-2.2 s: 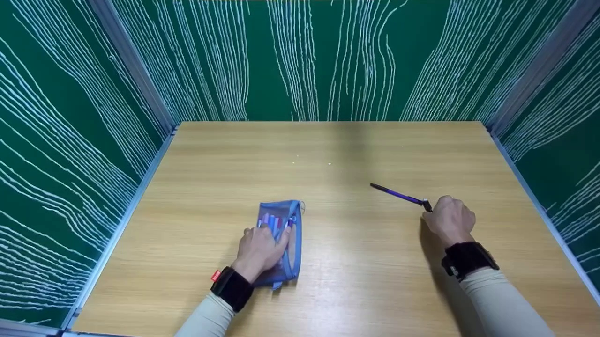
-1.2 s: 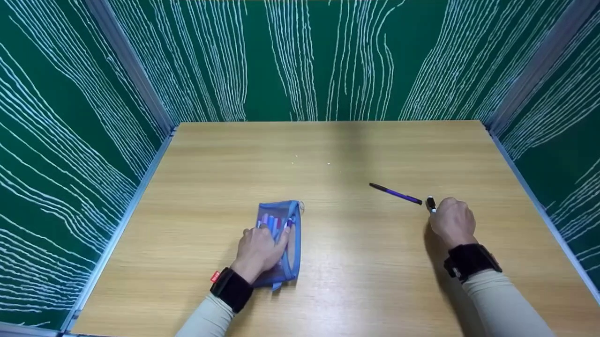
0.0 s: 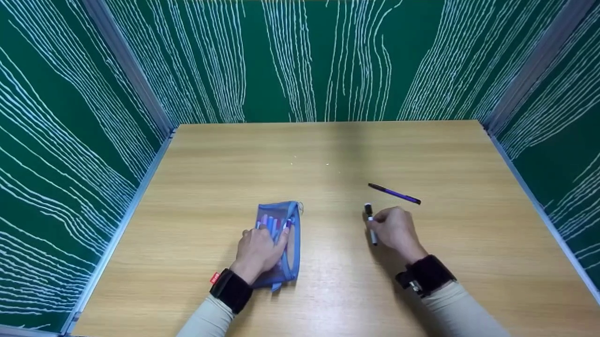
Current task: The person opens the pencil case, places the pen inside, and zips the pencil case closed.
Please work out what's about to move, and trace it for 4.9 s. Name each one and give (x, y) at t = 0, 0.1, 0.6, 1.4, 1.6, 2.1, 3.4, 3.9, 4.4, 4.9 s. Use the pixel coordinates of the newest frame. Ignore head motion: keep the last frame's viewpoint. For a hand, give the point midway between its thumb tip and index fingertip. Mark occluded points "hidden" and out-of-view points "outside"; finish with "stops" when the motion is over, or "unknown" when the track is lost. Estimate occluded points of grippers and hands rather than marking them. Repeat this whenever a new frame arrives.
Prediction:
white marker with black cap: (371, 225) (364, 226) (334, 233) (297, 242) (292, 244) hidden hidden hidden hidden hidden
right hand: (381, 222) (374, 224) (345, 232) (307, 243) (301, 242) (298, 240) (297, 236) (314, 230) (339, 220) (365, 209)

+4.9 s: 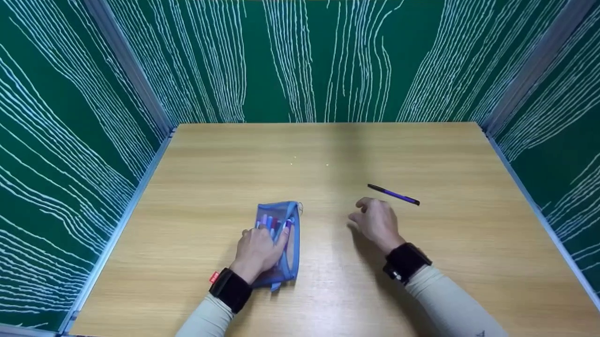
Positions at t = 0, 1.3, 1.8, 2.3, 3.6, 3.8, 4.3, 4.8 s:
purple pen with black cap: (394, 195) (393, 195) (393, 200) (394, 198) (360, 211) (354, 215) (335, 222) (315, 233)
right hand: (365, 210) (410, 199) (411, 203) (413, 203) (372, 216) (365, 219) (346, 227) (327, 237)

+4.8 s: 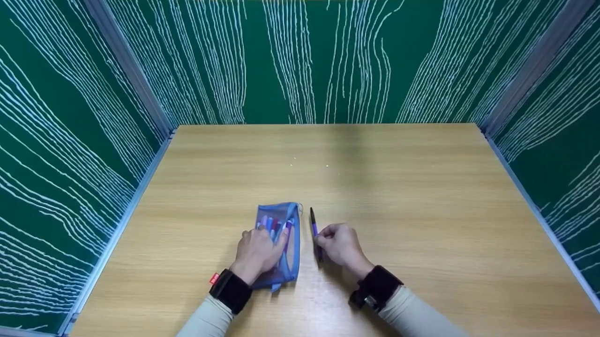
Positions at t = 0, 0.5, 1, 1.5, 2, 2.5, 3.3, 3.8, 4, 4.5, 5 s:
purple pen with black cap: (316, 234) (297, 239) (291, 240) (290, 239) hidden hidden hidden hidden hidden hidden hidden
left hand: (288, 232) (291, 237) (288, 232) (291, 236) (291, 236) (298, 240) (293, 221) (291, 217) (293, 212) (299, 197) (304, 198)
right hand: (328, 238) (310, 245) (302, 246) (303, 246) (308, 239) (323, 234) (338, 244) stops

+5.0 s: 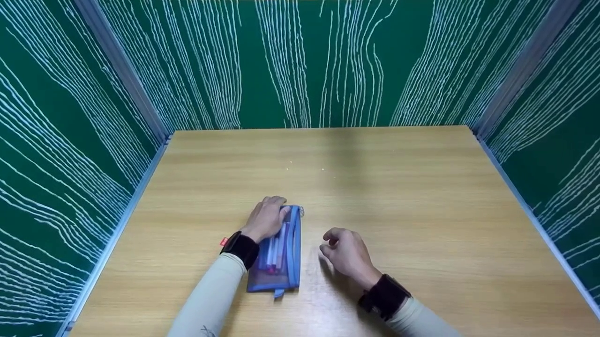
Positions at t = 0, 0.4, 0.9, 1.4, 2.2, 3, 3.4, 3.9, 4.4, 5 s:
blue mesh pencil case: (277, 248) (277, 248) (278, 250) (278, 254) (277, 258) stops
left hand: (300, 201) (302, 204) (303, 206) (305, 210) (306, 215) stops
right hand: (334, 242) (333, 238) (326, 223) (319, 215) (315, 217) (321, 217) (322, 220) (322, 222) stops

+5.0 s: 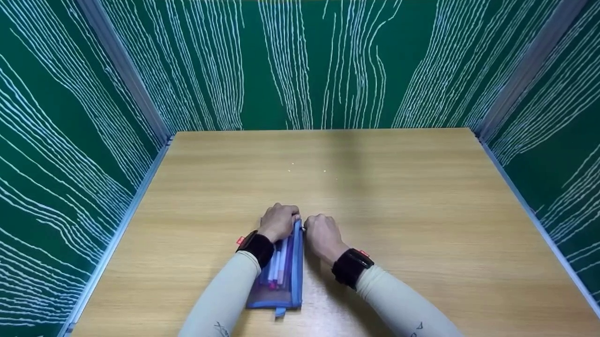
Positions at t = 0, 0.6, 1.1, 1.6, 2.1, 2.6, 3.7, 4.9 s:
right hand: (324, 228) (323, 230) (323, 234) (323, 239) (323, 242) (324, 245) (324, 253) (326, 262)

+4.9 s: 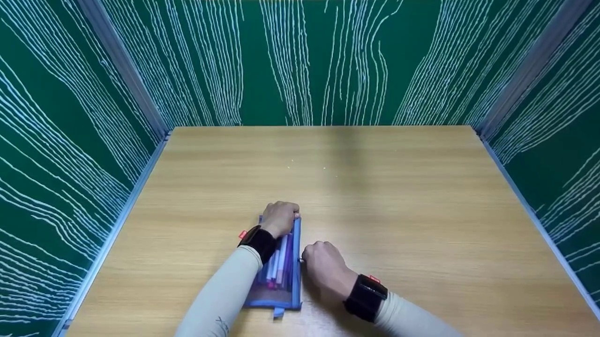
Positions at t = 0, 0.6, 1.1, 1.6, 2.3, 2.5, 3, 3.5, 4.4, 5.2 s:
right hand: (325, 260) (326, 266) (326, 269) (325, 273) (327, 280) (326, 280) (325, 285) (326, 288) (329, 295) (328, 296)

